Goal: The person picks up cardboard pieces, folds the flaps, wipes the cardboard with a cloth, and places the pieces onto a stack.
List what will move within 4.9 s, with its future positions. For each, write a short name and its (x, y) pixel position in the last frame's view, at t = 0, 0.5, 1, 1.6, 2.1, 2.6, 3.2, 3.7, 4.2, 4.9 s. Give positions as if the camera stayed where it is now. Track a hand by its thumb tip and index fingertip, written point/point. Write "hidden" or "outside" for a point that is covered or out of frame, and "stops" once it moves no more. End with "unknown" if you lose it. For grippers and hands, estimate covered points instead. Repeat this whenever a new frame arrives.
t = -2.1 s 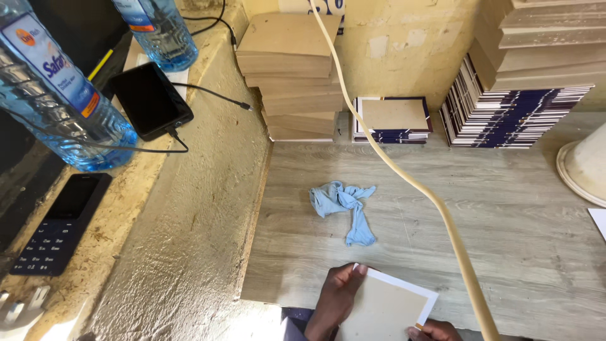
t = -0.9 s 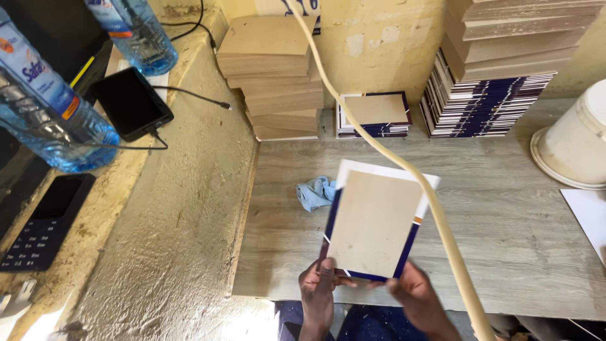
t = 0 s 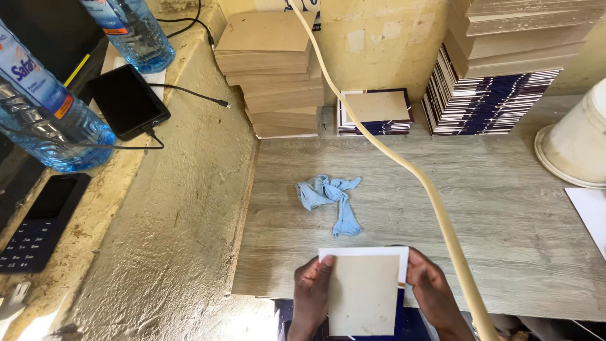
cardboard cover with navy and white printed wrap: (363, 294) (365, 296) (367, 235) (369, 227) (361, 264) (361, 291) (362, 300) (364, 300) (356, 294) (402, 255)
left hand: (331, 263)/(341, 274) (334, 266)/(335, 260) (320, 264)/(330, 261) (340, 273)/(346, 271) (326, 265)/(333, 272) (328, 264)/(338, 257) (331, 265)/(346, 268) (332, 268)/(351, 271) (305, 261)/(330, 264) (349, 262)/(353, 246)
right hand: (413, 272)/(388, 260) (408, 255)/(397, 264) (420, 267)/(396, 255) (392, 269)/(383, 282) (398, 264)/(402, 284) (395, 265)/(391, 281) (404, 265)/(384, 267) (405, 267)/(385, 270) (384, 280)/(366, 275) (438, 260)/(430, 244)

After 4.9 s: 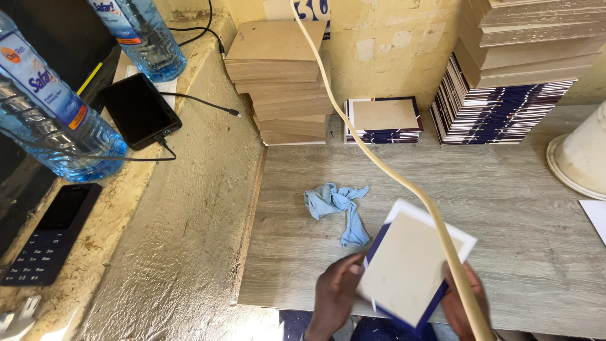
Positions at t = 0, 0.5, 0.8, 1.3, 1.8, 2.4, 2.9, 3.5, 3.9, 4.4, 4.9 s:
cardboard cover with navy and white printed wrap: (411, 265) (398, 126) (386, 115) stops
cardboard cover with navy and white printed wrap: hidden hidden hidden hidden (537, 243) (537, 243) (541, 249) (554, 262) (426, 302) (380, 273) (378, 267)
left hand: (357, 273)/(360, 256) (357, 254)/(346, 236) (357, 253)/(348, 236) (352, 247)/(342, 234) (371, 148)/(356, 140) (434, 208)/(438, 209) (527, 302)/(525, 309) (539, 305)/(541, 305) (324, 259)/(355, 258) (350, 267)/(336, 246) (352, 257)/(347, 236)
right hand: (447, 271)/(439, 254) (401, 154)/(379, 134) (379, 145)/(360, 125) (369, 134)/(380, 145) (413, 114)/(424, 118) (472, 205)/(466, 202) outside/(557, 322) (603, 317)/(588, 310) (493, 304)/(486, 295) (402, 244)/(400, 242) (350, 260)/(358, 239)

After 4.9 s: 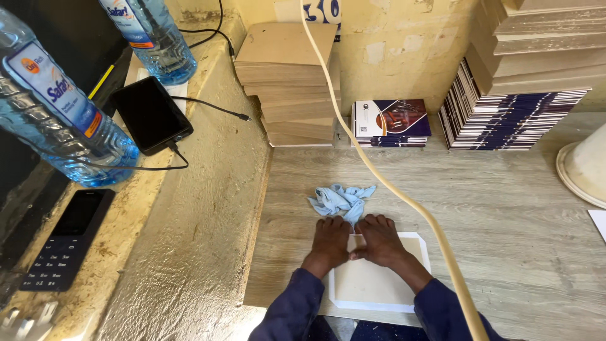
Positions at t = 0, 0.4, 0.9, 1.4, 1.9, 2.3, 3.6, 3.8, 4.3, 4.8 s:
cardboard cover with navy and white printed wrap: (379, 271) (381, 273) (378, 273) (377, 269) (379, 272) (378, 270) (384, 308) (385, 314) (395, 289) (373, 277)
light blue cloth: (342, 202) (342, 202) (342, 202) (342, 202) (347, 205) (359, 207) (332, 200) stops
left hand: (353, 259)/(348, 239) (364, 251)/(360, 234) (362, 259)/(362, 240) (365, 260)/(366, 241) stops
right hand: (351, 262)/(359, 242) (369, 268)/(363, 250) (371, 257)/(379, 246) (386, 265)/(393, 259) (382, 242)/(386, 245) (385, 245)/(387, 248) (382, 232)/(388, 227) (414, 282)/(421, 284) (416, 276)/(417, 268) (405, 264)/(405, 249)

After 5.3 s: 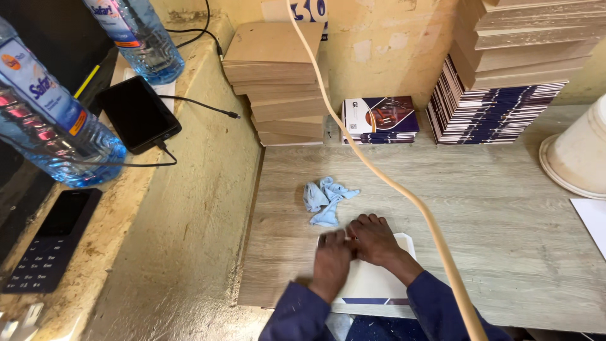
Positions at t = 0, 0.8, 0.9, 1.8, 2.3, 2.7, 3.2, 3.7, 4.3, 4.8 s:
cardboard cover with navy and white printed wrap: (367, 269) (368, 270) (366, 270) (369, 269) (370, 270) (366, 270) (369, 270) (363, 305) (371, 306) (368, 311)
light blue cloth: (327, 199) (327, 199) (327, 199) (378, 215) (368, 213) (335, 212) (379, 215) (409, 187) stops
left hand: (348, 256)/(351, 252) (361, 266)/(355, 243) (355, 264)/(353, 243) (359, 263)/(350, 240) (359, 262)/(348, 240) (358, 265)/(349, 249) (356, 265)/(354, 254) unknown
right hand: (358, 260)/(355, 243) (365, 270)/(371, 252) (365, 274)/(379, 238) (395, 241)/(402, 244) (380, 236)/(384, 233) (350, 242)/(347, 244) (398, 241)/(401, 241) (366, 275)/(379, 273) (410, 258)/(391, 259) (395, 277)/(394, 266)

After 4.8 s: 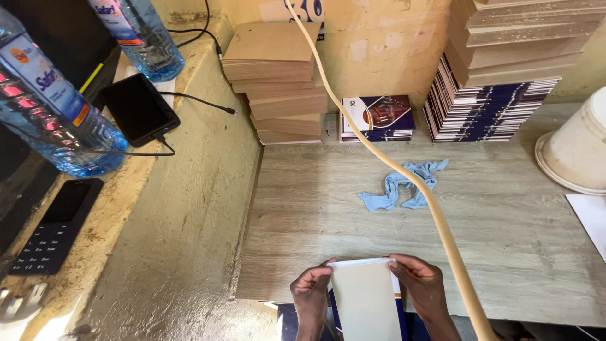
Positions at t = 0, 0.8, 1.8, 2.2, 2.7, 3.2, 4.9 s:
cardboard cover with navy and white printed wrap: (365, 306) (371, 300) (372, 302) (366, 277) (364, 274) (356, 288) (356, 299)
light blue cloth: (405, 186) (405, 186) (405, 186) (405, 186) (405, 186) (400, 188) (369, 181)
left hand: (332, 278)/(332, 274) (339, 265)/(334, 256) (339, 268)/(348, 271) (331, 234)/(340, 230) (347, 243)/(347, 221) (347, 264)/(346, 246) (369, 319)/(356, 314)
right hand: (393, 272)/(392, 262) (404, 261)/(405, 266) (407, 262)/(408, 268) (388, 234)/(384, 232) (362, 245)/(368, 235) (366, 214)/(369, 219) (354, 290)/(360, 270)

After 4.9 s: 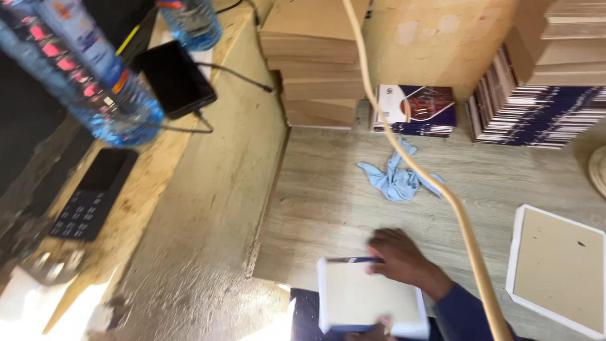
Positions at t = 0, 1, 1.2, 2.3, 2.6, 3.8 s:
cardboard cover with navy and white printed wrap: (371, 296) (377, 295) (377, 295) (385, 299) (383, 290) (375, 268)
left hand: (381, 318)/(368, 310) (342, 266)/(349, 274) (347, 262)/(352, 263) (349, 259)/(349, 259) (345, 260)/(348, 252) (348, 222)/(355, 224)
right hand: (372, 288)/(379, 269) (404, 257)/(404, 252) (398, 255)/(396, 252) (415, 255)/(413, 268) (422, 253)/(417, 264) (404, 234)/(399, 230)

